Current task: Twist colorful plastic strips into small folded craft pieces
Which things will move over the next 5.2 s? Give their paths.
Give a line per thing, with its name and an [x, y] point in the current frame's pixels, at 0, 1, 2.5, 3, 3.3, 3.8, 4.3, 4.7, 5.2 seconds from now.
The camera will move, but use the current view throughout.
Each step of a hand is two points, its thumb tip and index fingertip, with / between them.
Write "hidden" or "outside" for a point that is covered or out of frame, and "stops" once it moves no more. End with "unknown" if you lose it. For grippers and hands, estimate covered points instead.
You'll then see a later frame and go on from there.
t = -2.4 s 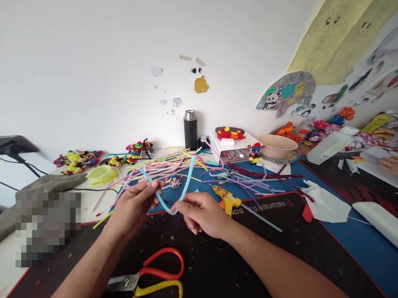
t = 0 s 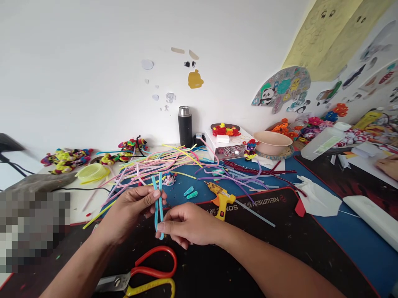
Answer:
light blue pipe cleaner strip: [159, 211] [167, 234] [169, 213] [175, 196] [174, 194] [175, 194] [174, 190] [173, 187] [172, 188]
left hand: [165, 194]/[163, 201] [177, 214]/[174, 222] [187, 218]/[186, 219] [175, 198]/[166, 215] [172, 200]/[175, 206] [167, 204]/[175, 200] [167, 199]/[174, 189] [162, 196]/[169, 194] [166, 197]/[170, 194]
right hand: [150, 229]/[159, 238] [166, 196]/[173, 201] [166, 196]/[176, 203] [177, 184]/[184, 195] [182, 178]/[190, 190] [186, 174]/[194, 187] [189, 171]/[196, 182] stops

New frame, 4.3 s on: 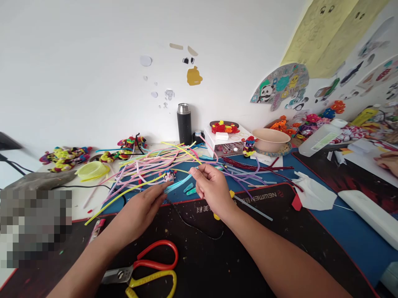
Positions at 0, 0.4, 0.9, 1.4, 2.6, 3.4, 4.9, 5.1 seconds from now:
light blue pipe cleaner strip: [174, 186] [173, 183] [172, 184] [172, 184] [168, 205] stops
left hand: [167, 195]/[174, 186] [163, 192]/[169, 191] [166, 192]/[170, 191] [161, 192]/[157, 206] [182, 200]/[171, 215] [180, 199]/[171, 215] [164, 183]/[170, 187] [163, 184]/[170, 189]
right hand: [189, 167]/[196, 178] [189, 168]/[195, 179] [190, 167]/[196, 178] [192, 166]/[197, 178] [169, 190]/[177, 195] [168, 189]/[174, 196] stops

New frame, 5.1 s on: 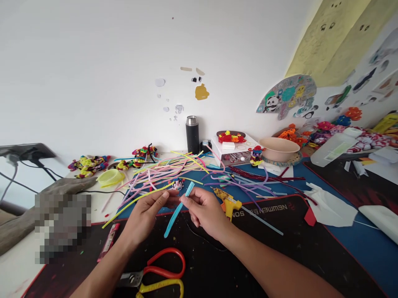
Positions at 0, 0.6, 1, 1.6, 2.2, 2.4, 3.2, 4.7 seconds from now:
light blue pipe cleaner strip: [177, 211] [179, 209] [181, 202] [178, 193] [178, 196] [182, 206] [181, 223] [173, 209]
left hand: [173, 193]/[178, 197] [177, 195]/[182, 193] [185, 212]/[188, 199] [173, 196]/[174, 190] [174, 196]/[174, 198] [171, 210]/[178, 201] [177, 200]/[176, 201] [168, 194]/[163, 200]
right hand: [179, 197]/[182, 203] [180, 194]/[182, 201] [184, 189]/[186, 198] [186, 187]/[193, 200] [188, 185]/[191, 198] [190, 183]/[188, 192] [174, 207]/[174, 221] [171, 209]/[175, 224]

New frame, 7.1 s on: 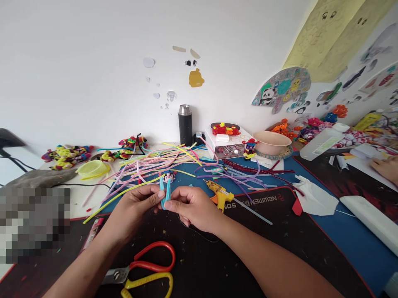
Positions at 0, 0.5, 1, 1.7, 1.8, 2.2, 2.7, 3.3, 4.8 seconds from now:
light blue pipe cleaner strip: [165, 195] [163, 200] [162, 205] [167, 218] [167, 218] [168, 216] [173, 204] [174, 203] [176, 201]
left hand: [170, 197]/[163, 201] [170, 204]/[162, 201] [170, 207]/[163, 207] [177, 216]/[169, 213] [177, 217]/[171, 215] [177, 205]/[177, 213] [179, 212]/[176, 220] [183, 220]/[175, 223] [185, 208]/[179, 220]
right hand: [159, 205]/[169, 208] [154, 214]/[169, 215] [154, 220]/[165, 218] [165, 195]/[166, 198] [165, 196]/[167, 201] [167, 193]/[173, 199] [171, 186]/[178, 194] [173, 184]/[181, 192] [172, 186]/[177, 197]

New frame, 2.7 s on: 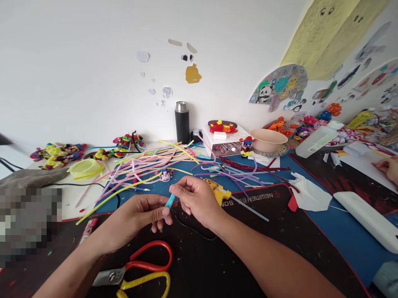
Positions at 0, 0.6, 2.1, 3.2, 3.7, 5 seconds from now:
light blue pipe cleaner strip: [170, 203] [171, 202] [172, 200] [157, 192] [156, 189] [158, 191]
left hand: [176, 211]/[173, 218] [180, 219]/[171, 223] [182, 207]/[176, 219] [163, 187]/[157, 198] [165, 187]/[158, 201] [162, 189]/[156, 187]
right hand: [167, 185]/[175, 192] [169, 182]/[177, 191] [168, 185]/[174, 196] [163, 188]/[162, 195] [158, 195]/[164, 209] [158, 198]/[163, 195]

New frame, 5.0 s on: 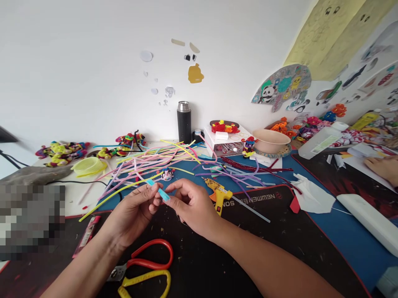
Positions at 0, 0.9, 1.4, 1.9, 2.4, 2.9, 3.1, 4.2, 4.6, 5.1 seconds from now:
light blue pipe cleaner strip: [160, 190] [162, 191] [162, 195] [161, 201] [158, 207] [160, 217] [160, 223] [169, 198] [172, 197] [169, 193]
left hand: [163, 188]/[158, 186] [168, 196]/[164, 201] [172, 202]/[165, 210] [172, 214]/[167, 220] [172, 222]/[165, 228] [168, 231]/[164, 238] [165, 242]/[164, 247] [176, 202]/[173, 210] [177, 200]/[172, 214] [173, 199]/[164, 214]
right hand: [160, 197]/[165, 194] [162, 194]/[172, 196] [159, 200]/[171, 200] [155, 207]/[168, 205] [154, 215]/[168, 211] [153, 229]/[161, 208] [152, 236]/[152, 217] [161, 198]/[173, 194] [160, 197]/[173, 195] [170, 181]/[172, 190]

